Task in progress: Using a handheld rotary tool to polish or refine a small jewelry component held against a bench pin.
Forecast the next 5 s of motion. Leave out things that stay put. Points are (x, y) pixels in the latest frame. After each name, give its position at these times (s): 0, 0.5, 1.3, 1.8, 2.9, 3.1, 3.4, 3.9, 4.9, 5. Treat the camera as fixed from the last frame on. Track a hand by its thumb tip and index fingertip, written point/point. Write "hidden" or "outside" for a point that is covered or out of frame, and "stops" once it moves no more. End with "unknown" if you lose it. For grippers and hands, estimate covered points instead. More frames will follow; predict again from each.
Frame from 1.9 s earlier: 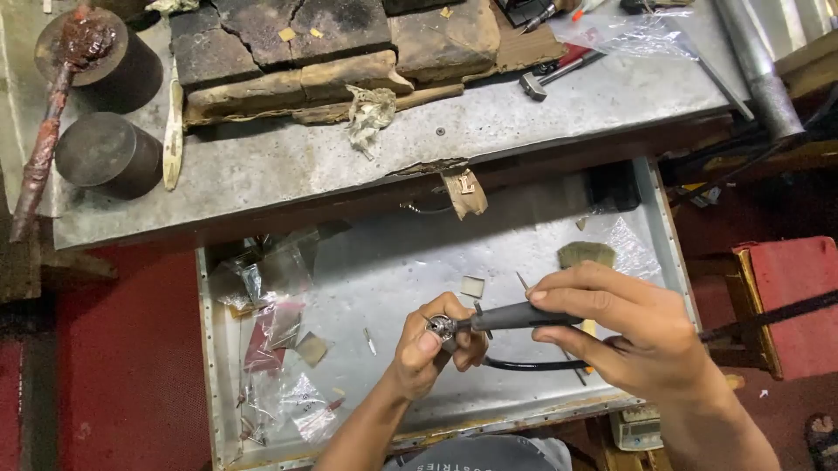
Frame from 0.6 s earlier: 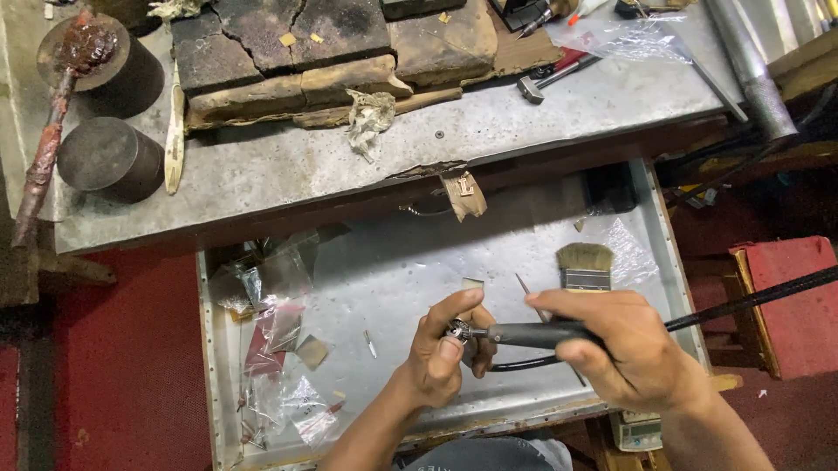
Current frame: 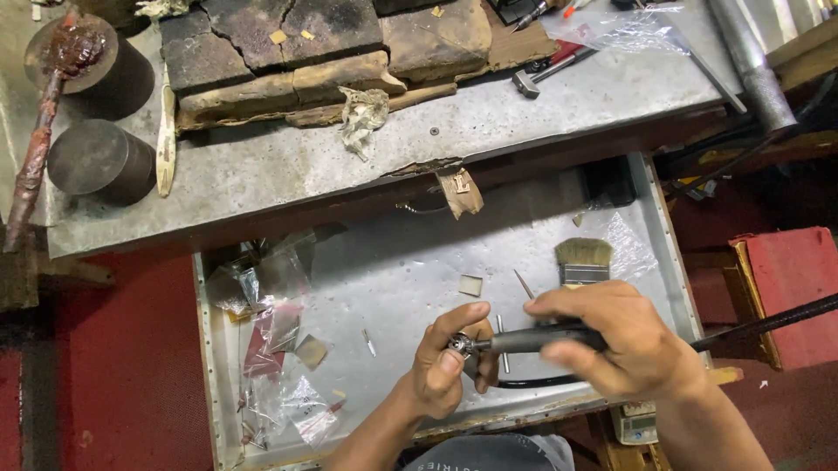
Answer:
silver rotary tool handpiece: (461, 347) (458, 345) (470, 342) (492, 358) (590, 335) (627, 302) (611, 270) (545, 268) (571, 238) (573, 238)
black-handled chuck key: (537, 340) (531, 349) (552, 347) (566, 360) (572, 236) stops
small gold jewelry piece: (461, 183) (461, 183) (461, 183) (461, 183) (461, 183) (461, 183) (466, 213) (474, 266) (431, 241) (429, 233)
left hand: (457, 351)/(482, 310) (456, 351)/(482, 306) (491, 347)/(510, 305) (509, 358)/(520, 340) (523, 315)/(515, 274) (468, 185)/(444, 179) (466, 194)/(470, 183) (486, 277)/(467, 243) (441, 247)/(427, 215) (436, 234)/(426, 208)
right hand: (546, 353)/(530, 313) (537, 370)/(535, 339) (550, 368)/(544, 334) (577, 379)/(560, 332) (580, 352)/(600, 299) (599, 291)/(597, 264) (567, 264)/(574, 236) (491, 257)/(507, 234) (580, 229)/(537, 208) (571, 227)/(543, 209)

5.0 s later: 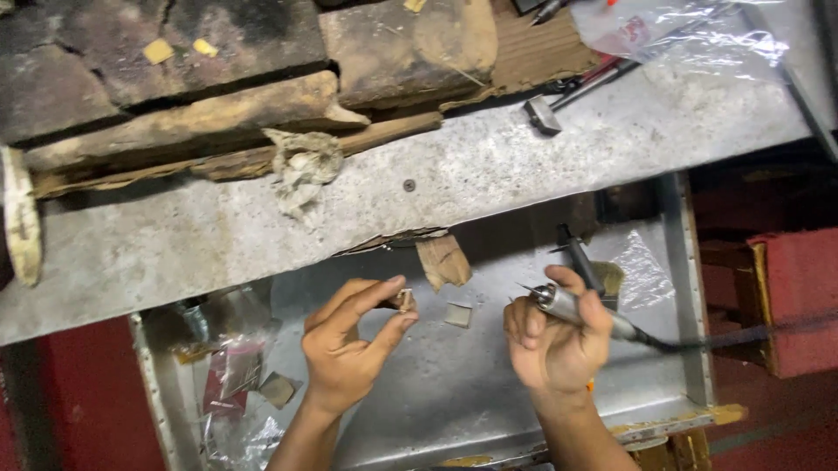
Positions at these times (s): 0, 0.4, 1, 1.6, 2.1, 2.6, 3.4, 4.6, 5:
silver rotary tool handpiece: (587, 313) (579, 330) (521, 345) (517, 345) (511, 349) (517, 345) stops
small gold jewelry piece: (405, 300) (408, 279) (418, 281) (416, 284) (416, 282) (417, 282) (414, 280) stops
left hand: (412, 313)/(398, 282) (416, 294)/(397, 258) (427, 295)/(406, 255) (424, 298)/(405, 255) (421, 296)/(401, 255) (421, 297)/(401, 256) (413, 292)/(399, 253) (408, 285)/(402, 259) (408, 284)/(402, 258)
right hand: (586, 294)/(552, 271) (541, 332)/(523, 300) (473, 338)/(494, 300) (467, 340)/(491, 296) (459, 340)/(483, 299) (467, 338)/(488, 300) (477, 340)/(494, 293) (468, 336)/(491, 297) (459, 339)/(487, 296)

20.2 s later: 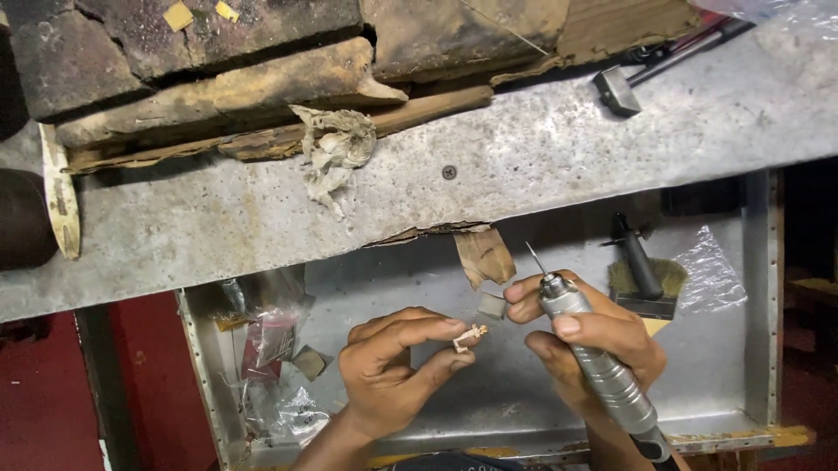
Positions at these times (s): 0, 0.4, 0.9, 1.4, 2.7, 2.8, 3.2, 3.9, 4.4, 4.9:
silver rotary tool handpiece: (601, 366) (600, 385) (570, 377) (558, 359) (554, 353) stops
small gold jewelry piece: (470, 338) (490, 355) (474, 326) (450, 262) stops
left hand: (473, 354)/(460, 325) (487, 369)/(481, 344) (462, 331)/(454, 332) (439, 267)/(430, 269) (443, 264)/(430, 268) stops
right hand: (530, 347)/(557, 327) (514, 362)/(538, 347) (493, 376)/(524, 332) (512, 358)/(541, 307) (507, 354)/(534, 307) stops

